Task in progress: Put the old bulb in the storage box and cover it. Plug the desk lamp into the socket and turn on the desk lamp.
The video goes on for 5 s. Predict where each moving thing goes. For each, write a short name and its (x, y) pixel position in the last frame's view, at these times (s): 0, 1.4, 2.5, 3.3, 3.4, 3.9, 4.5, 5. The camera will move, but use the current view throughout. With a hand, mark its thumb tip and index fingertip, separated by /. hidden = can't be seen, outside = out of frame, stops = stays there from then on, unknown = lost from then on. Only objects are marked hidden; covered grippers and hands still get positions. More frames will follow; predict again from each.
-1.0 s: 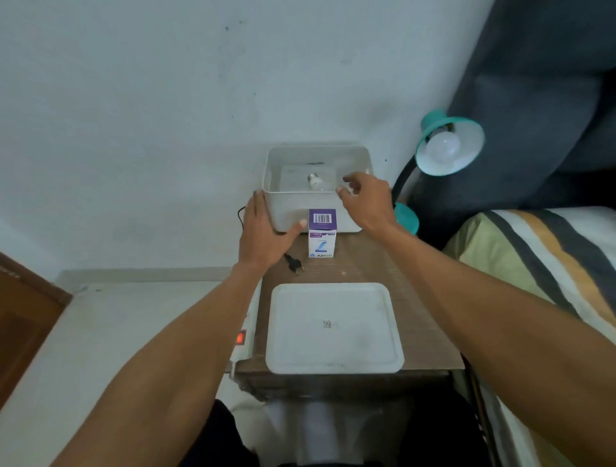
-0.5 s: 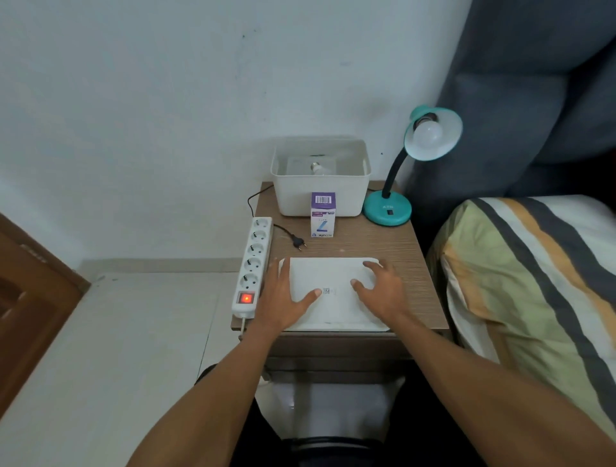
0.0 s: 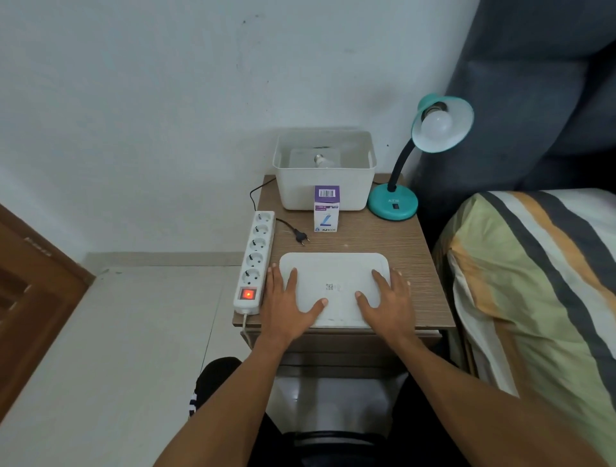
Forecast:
white storage box lid: (334, 289) (323, 142) (323, 148) stops
black lamp plug with cord: (300, 236) (300, 236) (300, 236) (283, 226) (281, 225) (270, 219) (259, 230) (261, 231)
left hand: (326, 296)/(290, 264) (318, 146)/(293, 144) (306, 147)/(285, 137) (279, 273)/(249, 231) (278, 277)/(245, 234) stops
right hand: (360, 292)/(377, 273) (350, 141)/(364, 129) (348, 143)/(359, 131) (288, 236)/(294, 234) (293, 235)/(298, 234) (265, 211)/(267, 205) (256, 228)/(259, 225) (259, 229)/(259, 231)

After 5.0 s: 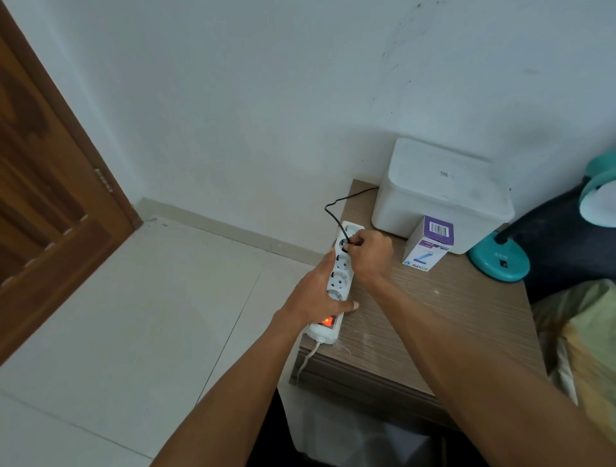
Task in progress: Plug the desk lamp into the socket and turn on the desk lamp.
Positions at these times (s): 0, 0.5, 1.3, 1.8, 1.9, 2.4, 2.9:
left hand: (359, 305)/(338, 250) (363, 301)/(365, 251) (518, 287)/(503, 262) (503, 280)/(494, 260) (498, 280)/(491, 261) stops
right hand: (349, 245)/(349, 246) (396, 285)/(398, 275) (517, 285)/(522, 271) (506, 281)/(507, 266) (506, 281)/(505, 268) (505, 281)/(509, 265) (506, 276)/(507, 261)

